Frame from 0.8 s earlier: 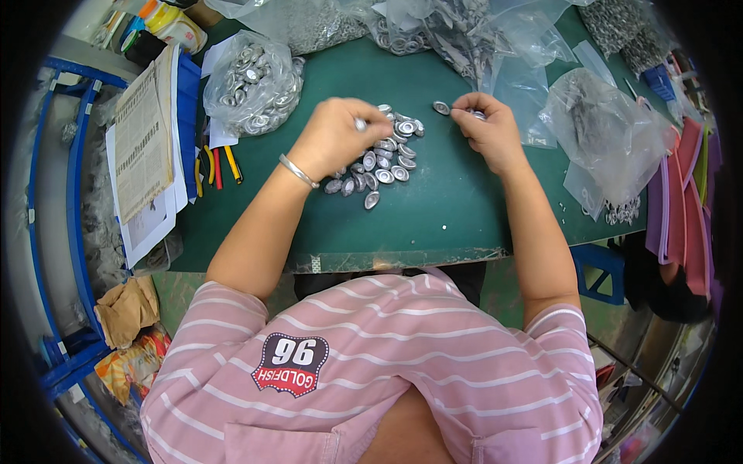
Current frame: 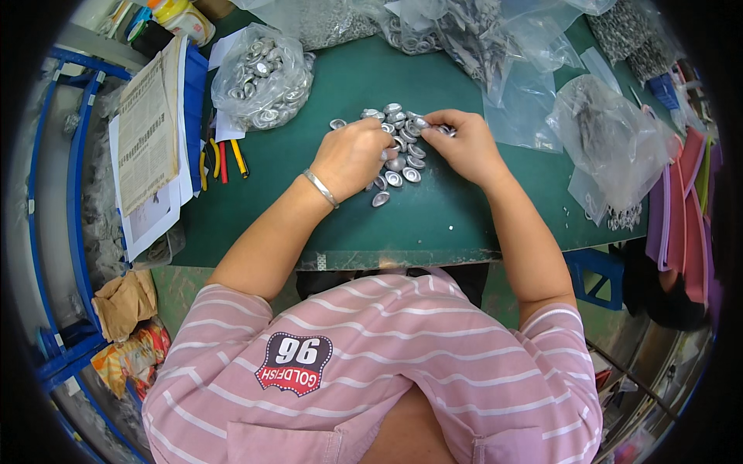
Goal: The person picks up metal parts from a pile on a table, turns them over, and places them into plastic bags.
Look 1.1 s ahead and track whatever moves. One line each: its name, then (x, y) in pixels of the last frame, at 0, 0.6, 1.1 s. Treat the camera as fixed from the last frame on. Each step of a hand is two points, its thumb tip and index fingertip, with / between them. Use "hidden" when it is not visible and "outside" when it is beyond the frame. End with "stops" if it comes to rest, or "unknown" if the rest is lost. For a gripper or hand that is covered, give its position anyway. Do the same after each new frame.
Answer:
small bunch of silver oval metal parts: (446, 130) (413, 127) hidden
left hand: (386, 150)/(390, 146) (391, 126)/(413, 135) (238, 25)/(242, 26)

